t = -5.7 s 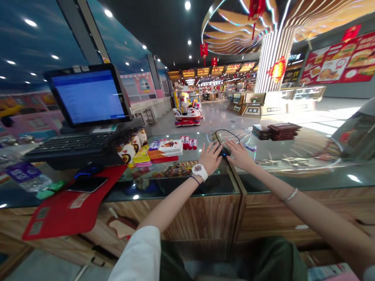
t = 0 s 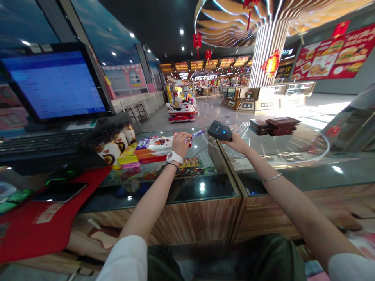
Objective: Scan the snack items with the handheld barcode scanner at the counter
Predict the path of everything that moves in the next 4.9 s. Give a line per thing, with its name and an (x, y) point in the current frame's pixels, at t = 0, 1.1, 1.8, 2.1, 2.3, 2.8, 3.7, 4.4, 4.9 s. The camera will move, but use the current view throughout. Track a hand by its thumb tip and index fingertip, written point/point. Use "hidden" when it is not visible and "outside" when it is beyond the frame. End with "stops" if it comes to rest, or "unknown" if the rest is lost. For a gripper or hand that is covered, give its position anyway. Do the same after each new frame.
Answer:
black handheld barcode scanner: (221, 133) (215, 138) (218, 146) stops
small purple candy stick: (197, 134) (196, 135) (198, 135) (201, 136) (202, 137) (204, 136) (153, 144) (148, 145) (150, 145)
left hand: (190, 138)/(192, 139) (189, 138)/(191, 139) (190, 139)/(193, 139) (192, 140)/(194, 140) (194, 140)/(195, 141) (196, 140)/(197, 140) (154, 150)/(159, 152) (151, 153)/(154, 152) (154, 154)/(157, 152)
right hand: (218, 141)/(217, 134) (213, 147)/(212, 139) (225, 148)/(216, 142) (225, 151)/(217, 145) (226, 150)/(217, 146) (217, 143)/(208, 135) (179, 155)/(171, 143) (180, 161)/(170, 148) (180, 161)/(170, 148)

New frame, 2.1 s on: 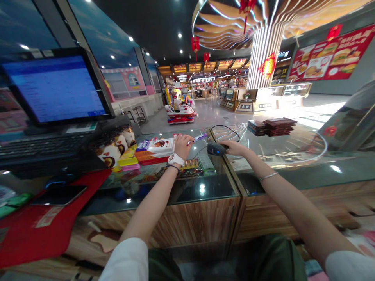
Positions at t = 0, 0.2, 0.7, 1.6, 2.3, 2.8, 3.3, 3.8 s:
small purple candy stick: (200, 137) (201, 139) (204, 138) (153, 146) (148, 147) (149, 147) (146, 141) (146, 141)
left hand: (192, 141)/(194, 142) (193, 142)/(195, 143) (195, 141)/(197, 142) (154, 152)/(159, 153) (151, 155)/(154, 154) (154, 156)/(156, 154) (154, 157)/(156, 151) (178, 155)/(180, 147)
right hand: (224, 152)/(216, 147) (225, 151)/(216, 147) (216, 145)/(207, 136) (179, 157)/(170, 145) (179, 162)/(170, 150) (179, 163)/(170, 149) (179, 163)/(170, 149) (193, 156)/(183, 142)

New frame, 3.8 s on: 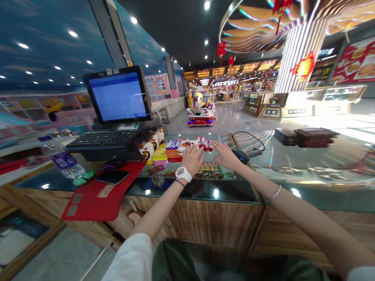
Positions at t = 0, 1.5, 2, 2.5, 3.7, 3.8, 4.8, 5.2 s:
teal chocolate snack pack: hidden (280, 127) (281, 129) (281, 138) (284, 143) (288, 144) (281, 138) (246, 133)
stack of dark red snack packs: (315, 137) (309, 132) (306, 134) (309, 145) (315, 149) (319, 151) stops
left hand: (203, 155)/(205, 148) (289, 144)/(283, 127) unknown
right hand: (216, 157)/(208, 143) (311, 141)/(324, 128) (309, 144)/(311, 137) (317, 159)/(315, 148) (341, 154)/(349, 140) (302, 155)/(306, 136) (289, 153)/(281, 147) (257, 144)/(248, 140)

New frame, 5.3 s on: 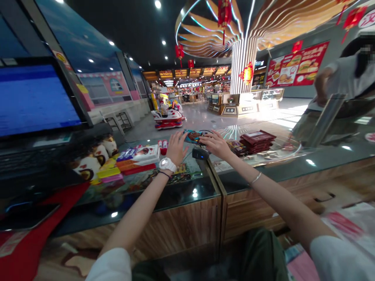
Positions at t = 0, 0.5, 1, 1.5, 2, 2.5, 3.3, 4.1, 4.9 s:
black handheld barcode scanner: (202, 154) (202, 154) (202, 154) (202, 154) (202, 154) (202, 154) (202, 154) (204, 154) (200, 143)
teal chocolate snack pack: (195, 137) (182, 146) (187, 148) (188, 143) (192, 145) (190, 145) (189, 147) (182, 146) (177, 140)
left hand: (187, 146)/(187, 133) (180, 155)/(177, 143) (182, 155)/(179, 145) (185, 155)/(180, 149) (187, 154)/(187, 149) (184, 150)/(184, 146) (181, 151)/(181, 147) (174, 151)/(174, 148) (168, 148)/(168, 146)
right hand: (205, 144)/(198, 142) (198, 150)/(192, 151) (197, 153)/(194, 143) (198, 148)/(193, 144) (201, 147)/(195, 145) (199, 146)/(192, 139) (200, 147)/(195, 143) (217, 157)/(207, 148) (205, 151)/(200, 142)

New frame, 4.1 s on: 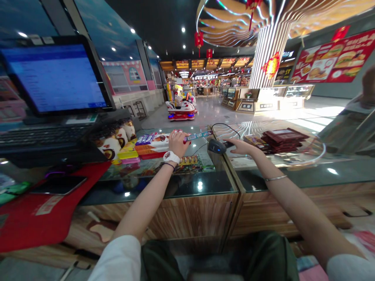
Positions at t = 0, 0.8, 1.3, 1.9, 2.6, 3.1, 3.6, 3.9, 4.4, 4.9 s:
black handheld barcode scanner: (219, 147) (218, 134) (210, 146) (210, 145) (215, 144) (218, 148) stops
teal chocolate snack pack: (198, 136) (193, 129) (194, 134) (194, 134) (195, 135) (197, 137) (187, 148) (190, 154) (187, 151) (188, 149)
left hand: (189, 140)/(189, 138) (184, 136)/(184, 134) (183, 139)/(185, 137) (183, 140)/(185, 138) (184, 139)/(185, 138) (185, 141)/(187, 138) (177, 152)/(180, 147) (188, 163)/(188, 155) (192, 160)/(186, 152) (191, 159)/(188, 152)
right hand: (232, 151)/(222, 141) (222, 144)/(218, 134) (214, 154)/(212, 149) (214, 154)/(212, 149) (221, 150)/(214, 143) (226, 147)/(219, 141) (202, 149)/(197, 145) (200, 154)/(198, 152) (194, 158)/(191, 151) (194, 159)/(191, 151)

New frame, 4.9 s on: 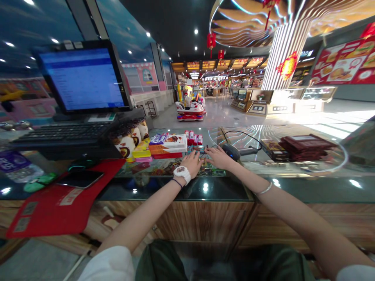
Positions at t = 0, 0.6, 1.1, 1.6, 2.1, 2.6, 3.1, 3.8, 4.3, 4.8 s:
gold and brown snack pack: (272, 147) (272, 147) (272, 147) (272, 147) (272, 147) (277, 145) (277, 142) (223, 133) (220, 133) (224, 139)
left hand: (202, 160)/(199, 153) (204, 161)/(199, 151) (219, 163)/(216, 151) (265, 166)/(263, 152) (271, 158)/(274, 145) (269, 158)/(277, 150) (268, 153)/(277, 147) (217, 139)/(219, 125) (212, 141)/(216, 128) (217, 144)/(220, 131)
right hand: (205, 160)/(202, 152) (204, 161)/(200, 149) (226, 154)/(221, 140) (275, 160)/(272, 144) (278, 157)/(275, 143) (282, 155)/(275, 149) (282, 152)/(277, 147) (237, 140)/(228, 138) (235, 139)/(225, 135) (228, 146)/(227, 132)

